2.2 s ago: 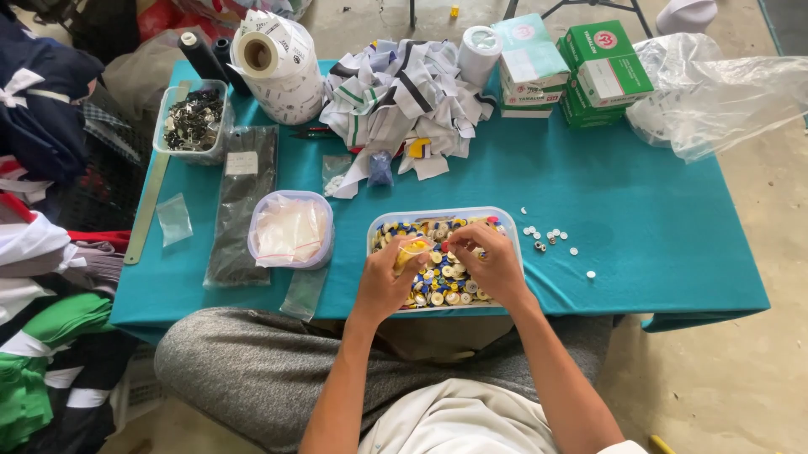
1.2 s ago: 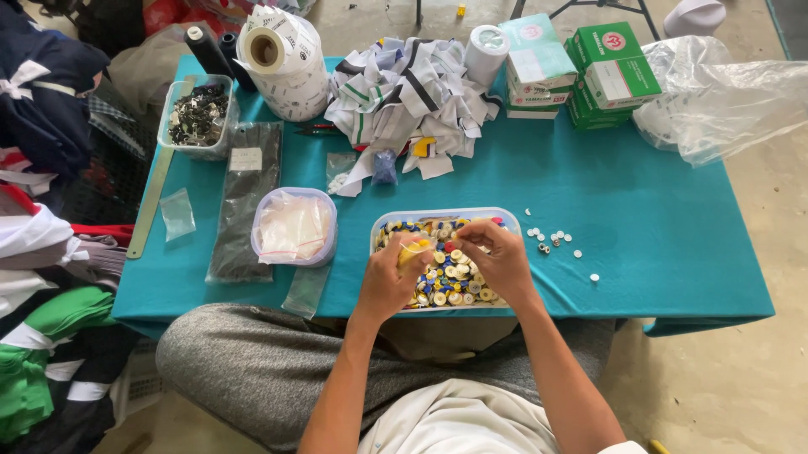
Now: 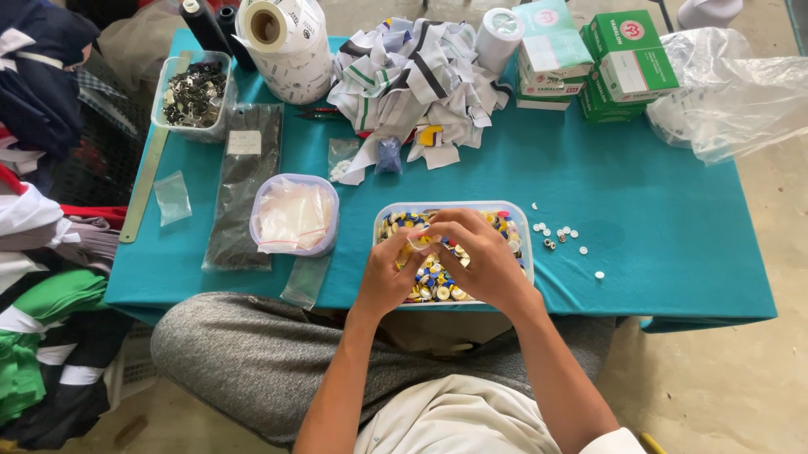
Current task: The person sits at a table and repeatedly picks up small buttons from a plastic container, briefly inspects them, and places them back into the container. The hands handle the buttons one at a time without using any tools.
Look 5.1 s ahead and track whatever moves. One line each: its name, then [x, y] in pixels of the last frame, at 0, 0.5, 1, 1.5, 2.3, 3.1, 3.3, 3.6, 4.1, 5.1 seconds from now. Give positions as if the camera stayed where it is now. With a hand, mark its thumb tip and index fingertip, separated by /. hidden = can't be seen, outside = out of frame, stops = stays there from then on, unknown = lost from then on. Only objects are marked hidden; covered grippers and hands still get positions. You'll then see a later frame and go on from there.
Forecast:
small clear bag of yellow buttons: [418, 246] [419, 244] [418, 247] [423, 247] [435, 259] stops
left hand: [430, 244]/[430, 244] [429, 242]/[434, 238] [433, 249]/[434, 247] [436, 254]/[443, 249] [453, 264]/[451, 262] [450, 268]/[455, 245] [456, 276]/[451, 242] [453, 265]/[442, 249] [456, 264]/[436, 257] [457, 265]/[445, 250]
right hand: [438, 245]/[420, 235] [440, 246]/[422, 234] [441, 250]/[421, 238] [444, 249]/[421, 238] [460, 254]/[436, 254] [452, 263]/[436, 258] [454, 260]/[435, 257] [455, 257]/[441, 249] [451, 279]/[446, 271] [464, 259]/[457, 248]

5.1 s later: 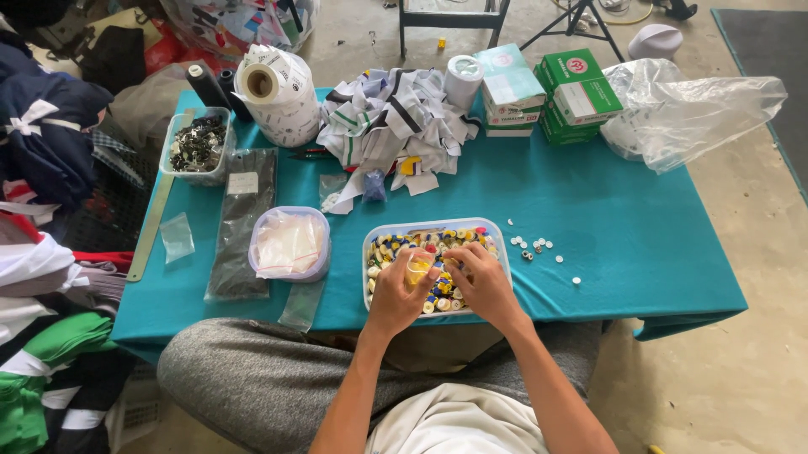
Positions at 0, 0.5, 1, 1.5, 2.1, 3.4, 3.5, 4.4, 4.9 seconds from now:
left hand: [440, 268]/[430, 257] [438, 267]/[429, 256] [439, 268]/[429, 255] [438, 265]/[429, 254] [439, 265]/[430, 254] [421, 258]/[413, 251] [421, 257]/[412, 250] [426, 258]/[417, 250] [430, 260]/[422, 252]
right hand: [450, 266]/[441, 256] [449, 268]/[443, 261] [451, 266]/[447, 256] [447, 263]/[444, 260] [451, 257]/[447, 255] [455, 276]/[442, 267] [446, 294]/[439, 283] [453, 272]/[457, 273] [463, 255]/[459, 262]

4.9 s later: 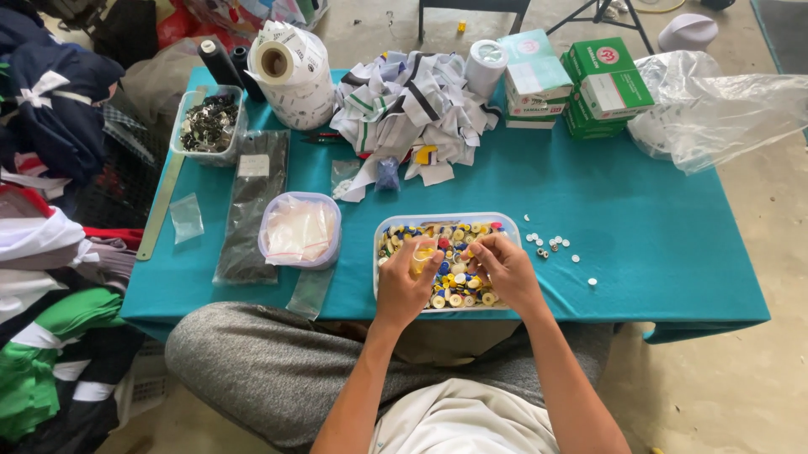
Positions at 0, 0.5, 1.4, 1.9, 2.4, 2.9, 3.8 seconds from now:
small clear bag of yellow buttons: [423, 255] [427, 263] [432, 267] [438, 264] [429, 255] [423, 257] [422, 258]
left hand: [442, 250]/[433, 241] [450, 261]/[437, 249] [455, 278]/[440, 254] [458, 281]/[448, 259] [450, 262]/[436, 258] [444, 257]/[432, 254] [440, 257]/[429, 259]
right hand: [475, 246]/[471, 253] [470, 239]/[466, 246] [455, 257]/[439, 252] [461, 257]/[440, 253] [467, 260]/[460, 234] [454, 276]/[447, 260] [465, 257]/[453, 253]

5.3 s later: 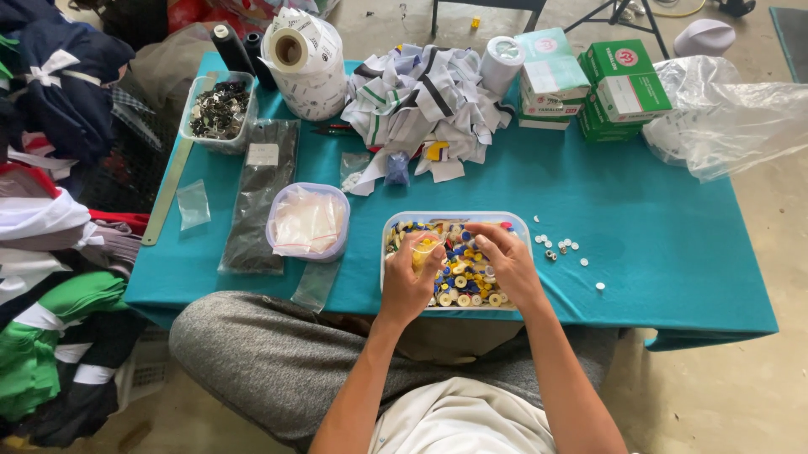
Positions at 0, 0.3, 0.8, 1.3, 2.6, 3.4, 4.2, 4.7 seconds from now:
small clear bag of yellow buttons: [424, 250] [425, 249] [427, 249] [428, 251] [446, 266] [439, 262] [426, 251] [434, 252]
left hand: [443, 245]/[437, 238] [444, 246]/[438, 238] [446, 247]/[439, 240] [447, 248]/[437, 237] [469, 269]/[459, 259] [458, 261]/[449, 261] [447, 252]/[434, 237] [453, 258]/[438, 239]
right hand: [477, 237]/[464, 226] [479, 252]/[466, 224] [462, 261]/[457, 234] [469, 248]/[463, 237] [472, 252]/[466, 240] [461, 292]/[462, 254] [474, 244]/[461, 234] [463, 259]/[457, 238]

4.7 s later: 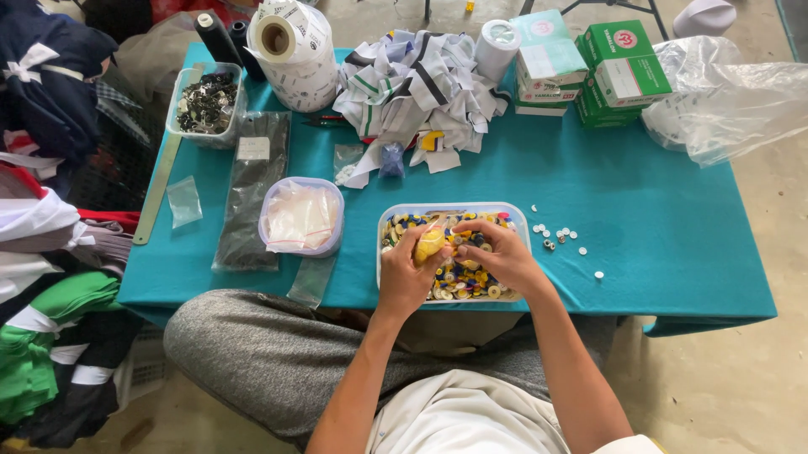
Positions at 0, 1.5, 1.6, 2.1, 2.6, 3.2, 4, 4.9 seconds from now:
small clear bag of yellow buttons: [429, 242] [429, 252] [427, 251] [428, 251] [442, 259] [444, 257] [444, 249] [433, 247]
left hand: [449, 248]/[434, 229] [456, 251]/[438, 235] [451, 247]/[440, 238] [452, 248]/[444, 245] [461, 263]/[457, 257] [461, 266]/[457, 251] [461, 266]/[449, 246] [450, 253]/[437, 247]
right hand: [460, 249]/[453, 227] [459, 245]/[453, 240] [459, 248]/[451, 242] [464, 242]/[461, 232] [452, 257]/[445, 251] [463, 255]/[452, 250] [469, 246]/[461, 230] [466, 255]/[461, 233]

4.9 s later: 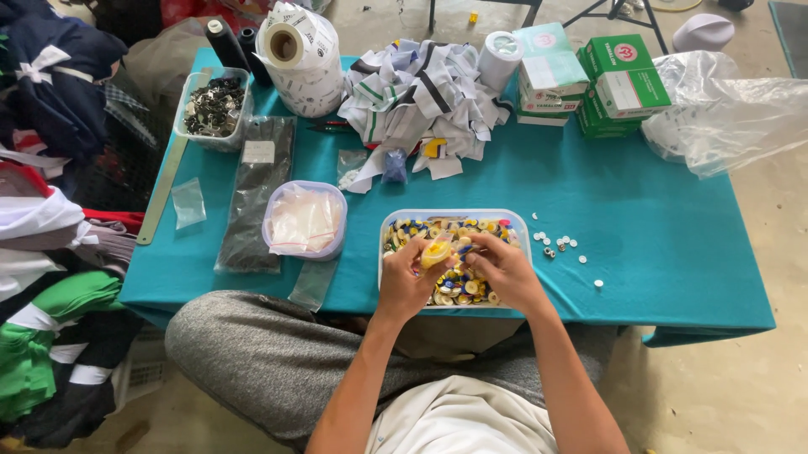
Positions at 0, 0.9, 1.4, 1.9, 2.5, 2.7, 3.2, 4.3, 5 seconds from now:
left hand: [452, 260]/[440, 254] [446, 248]/[436, 232] [452, 255]/[438, 245] [472, 271]/[453, 261] [457, 258]/[448, 259] [460, 256]/[446, 259] [451, 252]/[439, 238] [446, 249]/[440, 238] [454, 253]/[437, 232]
right hand: [468, 262]/[464, 240] [469, 258]/[466, 238] [464, 263]/[461, 256] [469, 255]/[469, 246] [468, 253]/[460, 234] [456, 275]/[449, 247] [450, 266]/[449, 257] [458, 259]/[456, 252] [464, 258]/[453, 247]

